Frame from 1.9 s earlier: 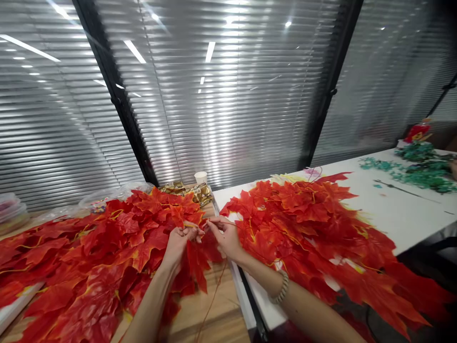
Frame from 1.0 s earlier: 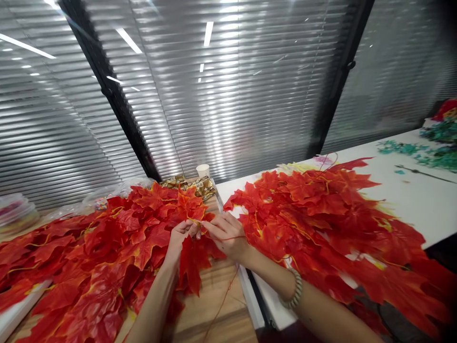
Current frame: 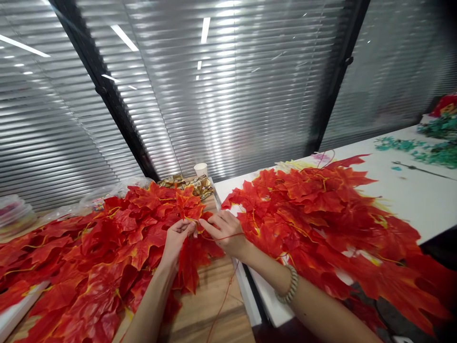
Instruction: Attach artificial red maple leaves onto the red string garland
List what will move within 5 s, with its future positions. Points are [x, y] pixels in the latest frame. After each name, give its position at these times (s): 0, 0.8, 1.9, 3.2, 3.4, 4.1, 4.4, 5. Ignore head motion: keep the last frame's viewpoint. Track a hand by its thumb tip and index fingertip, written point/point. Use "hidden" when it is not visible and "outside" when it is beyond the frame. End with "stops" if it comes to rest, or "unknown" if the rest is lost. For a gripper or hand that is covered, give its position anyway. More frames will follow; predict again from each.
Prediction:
thin red string: [229, 287] [230, 284] [226, 283] [220, 297] [225, 297] [224, 302] [211, 300] outside
red maple leaf sprig: [192, 246] [191, 243] [199, 245] [213, 250] [214, 250] [205, 250] [214, 208] [211, 184]
left hand: [196, 222]/[194, 226] [200, 223]/[196, 224] [201, 223]/[200, 230] [205, 228]/[208, 229] [204, 230]/[207, 232] [199, 225]/[203, 227] [193, 221]/[217, 218] [210, 274]/[210, 262]
right hand: [208, 225]/[199, 220] [206, 226]/[199, 221] [207, 225]/[195, 224] [203, 220]/[207, 229] [201, 224]/[208, 231] [204, 225]/[207, 230] [222, 199]/[224, 199] [222, 178]/[223, 181]

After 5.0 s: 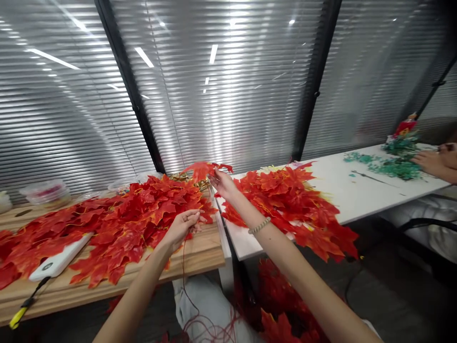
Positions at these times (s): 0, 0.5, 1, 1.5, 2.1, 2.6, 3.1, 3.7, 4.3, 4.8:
thin red string: [184, 259] [197, 262] [186, 277] [199, 277] [208, 272] [208, 282] [187, 258] [196, 230] [201, 224] [196, 229]
red maple leaf sprig: [207, 171] [236, 165] [230, 127] [240, 144] [246, 197] hidden hidden hidden hidden hidden
red maple leaf sprig: hidden hidden hidden hidden hidden hidden hidden [197, 212] [204, 210] [207, 202]
left hand: [202, 215]/[203, 214] [214, 208]/[214, 208] [204, 197]/[201, 194] [199, 189]/[190, 195] [217, 221]/[207, 223] [218, 233]/[208, 235] [195, 227]/[191, 230] [197, 208]/[200, 209] [194, 213]/[199, 217] [202, 204]/[204, 200]
right hand: [214, 169]/[215, 170] [243, 157]/[242, 158] [239, 119]/[234, 126] [247, 138]/[244, 143] [252, 198]/[259, 203] [220, 217]/[216, 216] [194, 227]/[191, 230] [199, 214]/[201, 215] [208, 213]/[208, 217] [208, 214]/[209, 217]

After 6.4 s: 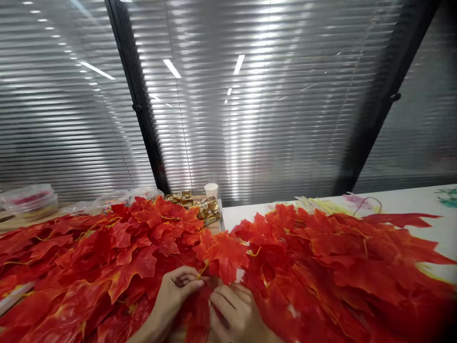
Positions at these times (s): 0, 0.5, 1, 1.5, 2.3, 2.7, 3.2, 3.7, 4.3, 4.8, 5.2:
thin red string: [210, 310] [197, 329] outside outside outside outside outside outside outside stops
red maple leaf sprig: [218, 269] [216, 269] [218, 275] [216, 282] [217, 271] [212, 278] [212, 299] [212, 301] [211, 303] stops
left hand: [205, 282]/[199, 278] [208, 283]/[204, 278] [208, 287]/[203, 283] [209, 292]/[204, 285] [204, 292]/[200, 288] [202, 285]/[203, 278] [205, 293]/[206, 285] [206, 293]/[207, 288] [205, 294]/[208, 290] [206, 295]/[208, 289] [209, 301]/[208, 292]
right hand: [217, 305]/[209, 306] [215, 306]/[207, 308] [207, 315]/[200, 314] [205, 327]/[198, 328] unknown

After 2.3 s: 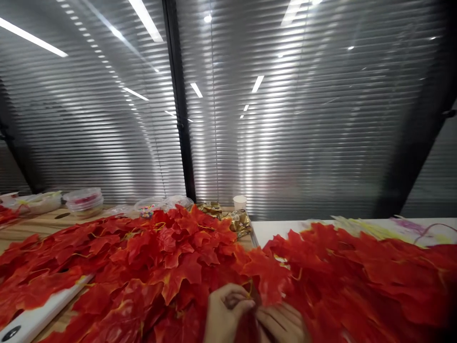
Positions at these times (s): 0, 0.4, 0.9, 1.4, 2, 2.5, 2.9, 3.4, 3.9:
red maple leaf sprig: [261, 286] [257, 292] [259, 313] [259, 314] [258, 317] [258, 317] [260, 318] [263, 315] [262, 308]
left hand: [256, 305]/[250, 300] [253, 297]/[250, 290] [256, 306]/[254, 298] [256, 307]/[256, 301] [255, 307]/[257, 304] [256, 309]/[256, 303] [261, 316]/[256, 306] [265, 320]/[260, 307] [262, 316]/[261, 311]

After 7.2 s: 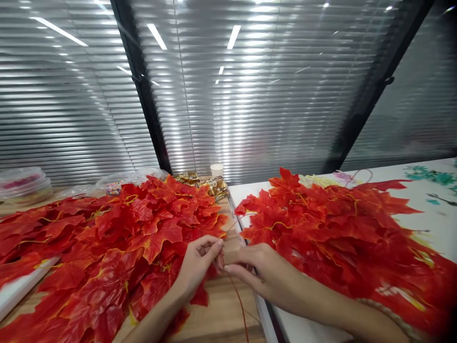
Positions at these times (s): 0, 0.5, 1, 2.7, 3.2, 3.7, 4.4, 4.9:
thin red string: [239, 295] [230, 290] [239, 277] [237, 278] [237, 278] [238, 278] [240, 301] [240, 302]
red maple leaf sprig: hidden hidden hidden [207, 224] [170, 210] [190, 239] [216, 254] [217, 253]
left hand: [225, 242]/[224, 251] [215, 238]/[215, 248] [218, 249]/[221, 256] [197, 226]/[194, 222] [168, 213]/[164, 211] [175, 216]/[177, 225] [220, 242]/[222, 238] [220, 241]/[222, 237]
right hand: [227, 265]/[225, 277] [214, 246]/[220, 264] [222, 247]/[216, 255] [220, 244]/[218, 253] [221, 245]/[218, 253] [222, 242]/[220, 251] [222, 246]/[220, 252] [224, 245]/[223, 256]

